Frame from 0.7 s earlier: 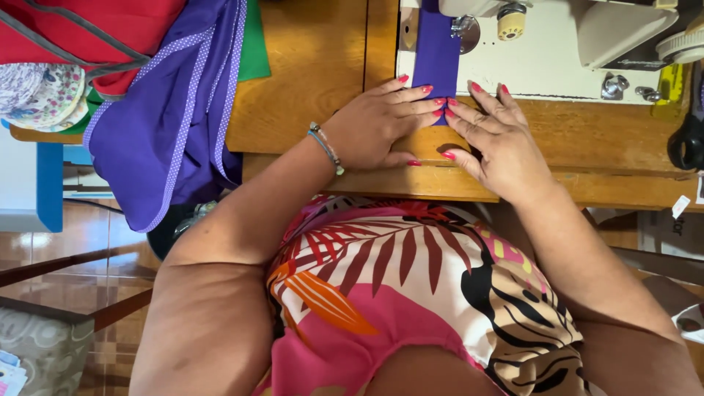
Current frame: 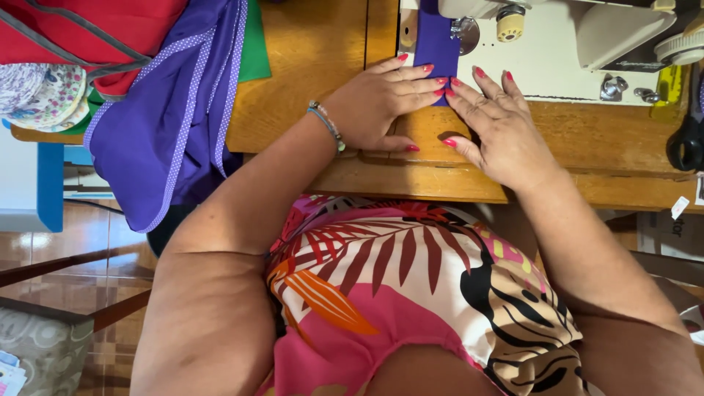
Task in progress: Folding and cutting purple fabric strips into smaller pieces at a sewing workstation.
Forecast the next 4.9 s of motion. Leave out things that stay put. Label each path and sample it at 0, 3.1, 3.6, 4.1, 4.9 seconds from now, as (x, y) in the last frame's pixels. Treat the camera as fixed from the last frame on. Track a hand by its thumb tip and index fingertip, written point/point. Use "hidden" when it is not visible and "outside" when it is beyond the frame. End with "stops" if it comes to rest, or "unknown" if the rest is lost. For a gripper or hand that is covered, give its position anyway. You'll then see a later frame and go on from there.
black-handled scissors: (689, 134) (689, 134) (689, 134) (689, 134) (676, 160)
purple fabric strip: (437, 42) outside (431, 3) (430, 30) (419, 2)
left hand: (420, 150)/(442, 92) (432, 83)/(438, 17) (414, 38)/outside (423, 12)/(439, 7) (417, 37)/(430, 32)

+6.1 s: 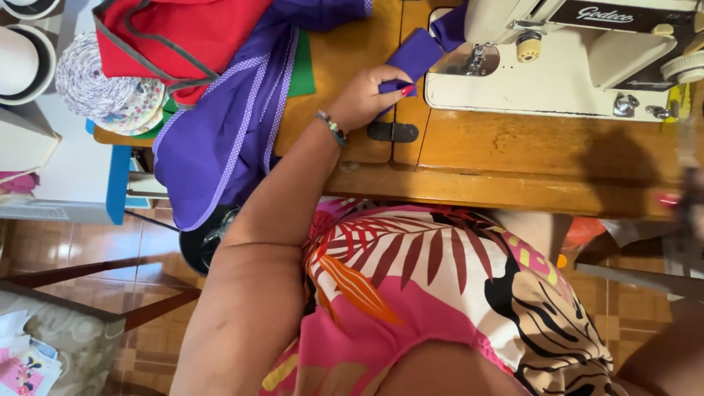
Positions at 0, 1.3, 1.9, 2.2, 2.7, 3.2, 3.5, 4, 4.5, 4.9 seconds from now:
black-handled scissors: (686, 187) (438, 147) (425, 128) (410, 113) (403, 134) (409, 148) (430, 194) (493, 200) (511, 190) (496, 188)
purple fabric strip: (451, 26) (425, 44) (416, 53) (417, 46) (399, 84) (412, 89) (379, 58) (373, 61) (366, 77) (367, 76)
purple fabric strip: (405, 68) (357, 119) (331, 135) (330, 134) (360, 139) (367, 145) (289, 50) (291, 110) stops
left hand: (407, 92)/(413, 92) (350, 146)/(356, 135) (294, 126)/(300, 123) (323, 135)/(315, 97) (372, 111)/(381, 79) (380, 120)/(386, 118) (328, 79)/(297, 13) (447, 112)/(445, 98) (423, 88)/(423, 78) (405, 98)/(413, 87)
right hand: (647, 211)/(656, 174) (445, 127)/(430, 158) (427, 109)/(429, 161) (419, 118)/(400, 123) (420, 164)/(392, 147) (413, 188)/(395, 150) (439, 222)/(423, 190) (502, 235)/(496, 200) (515, 222)/(492, 200) (499, 212)/(488, 191)

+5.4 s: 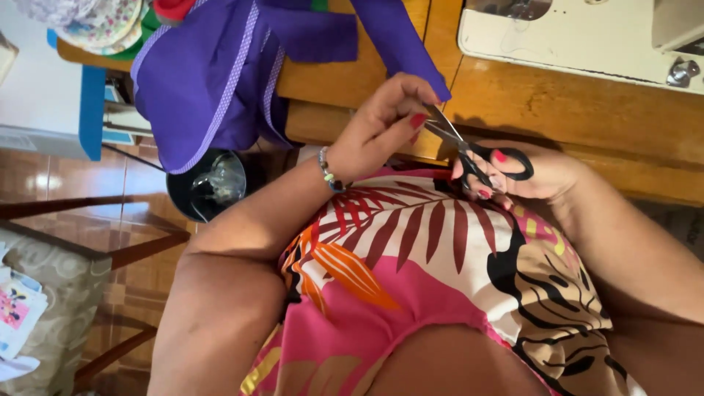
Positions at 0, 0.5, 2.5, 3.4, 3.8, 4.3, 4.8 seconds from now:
black-handled scissors: (468, 148) (436, 139) (534, 125) (641, 68) stops
purple fabric strip: (398, 38) (377, 56) (377, 56) (377, 26) (386, 33) (419, 41) (441, 64)
left hand: (419, 117)/(435, 100) (368, 137)/(367, 123) (232, 194)/(217, 199) (427, 50)/(424, 56) outside outside (477, 132)/(507, 67)
right hand: (495, 153)/(459, 172) (454, 164)/(433, 153) (535, 150)/(554, 121) (574, 124)/(582, 111) (477, 125)/(469, 106) (506, 86)/(503, 85) (522, 122)/(537, 88)

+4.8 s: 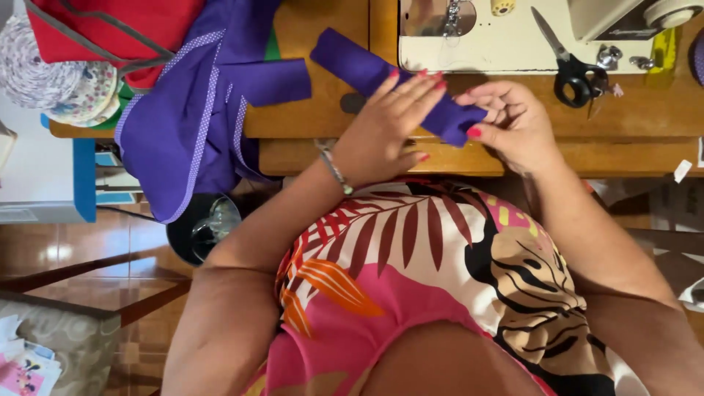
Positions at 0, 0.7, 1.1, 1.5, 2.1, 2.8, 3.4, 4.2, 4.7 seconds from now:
purple fabric strip: (391, 88) (431, 133) (430, 148) (427, 158) (428, 165) (430, 165) stops
left hand: (431, 144)/(444, 82) (442, 136)/(446, 153) (424, 125)/(431, 120) (442, 139)/(441, 122) (433, 137)/(430, 138) (432, 138)/(431, 135) (440, 144)/(436, 128) (432, 125)/(430, 137) (436, 131)/(431, 130)
right hand: (469, 128)/(474, 96) (442, 131)/(463, 100) (456, 123)/(458, 119) (446, 126)/(439, 134) (440, 144)/(455, 139) (449, 137)/(455, 142) (442, 134)/(449, 139) (447, 141)/(446, 143) (455, 118)/(458, 135)

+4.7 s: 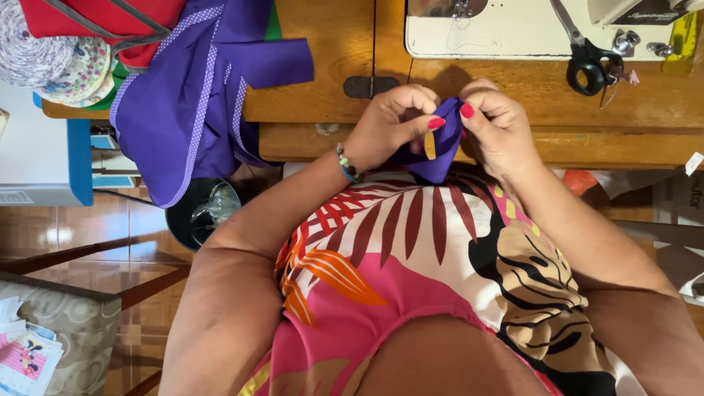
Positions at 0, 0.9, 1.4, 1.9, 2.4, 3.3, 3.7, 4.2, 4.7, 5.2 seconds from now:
purple fabric strip: (438, 154) (426, 144) (424, 126) (425, 132) (420, 121) (433, 99) (411, 75) (414, 79) stops
left hand: (441, 118)/(435, 117) (453, 104)/(449, 100) (441, 106)/(442, 86) (444, 111)/(440, 119) (430, 109)/(420, 115) (440, 95)/(430, 82) (455, 124)/(440, 113) (453, 123)/(447, 117) (461, 104)/(447, 112) (463, 114)/(446, 115)
right hand: (460, 105)/(463, 123) (456, 96)/(459, 103) (467, 88)/(468, 98) (457, 109)/(448, 99) (457, 113)/(457, 100) (453, 120)/(460, 116) (450, 95)/(452, 96) (452, 112)/(452, 105) (448, 102)/(451, 94) (450, 106)/(454, 102)

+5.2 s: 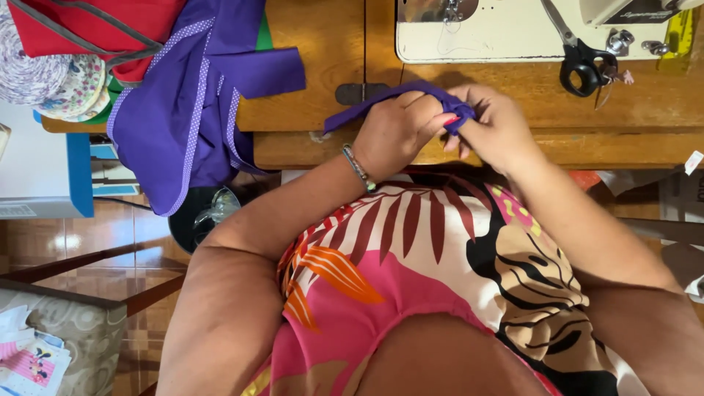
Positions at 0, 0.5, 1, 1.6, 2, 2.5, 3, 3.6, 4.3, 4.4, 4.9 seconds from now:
purple fabric strip: (407, 90) (413, 89) (411, 114) (404, 112) (406, 114) (403, 114) (403, 115) (399, 130) (425, 138) (420, 142) (415, 144)
left hand: (454, 121)/(438, 122) (443, 120)/(432, 123) (439, 115)/(446, 117) (444, 127)/(446, 125) (442, 126)/(444, 124) (441, 126)/(444, 122) (445, 126)/(445, 124) (446, 128)/(444, 127) (411, 133)/(417, 126) (411, 132)/(417, 128) (417, 135)/(421, 132)
right hand: (443, 112)/(446, 108) (442, 104)/(448, 102) (444, 115)/(458, 120) (455, 118)/(454, 111) (456, 115)/(465, 113) (456, 119)/(462, 107) (470, 115)/(468, 102) (458, 123)/(463, 117) (464, 132)/(454, 127) (456, 146)/(444, 134) (458, 141)/(457, 134)

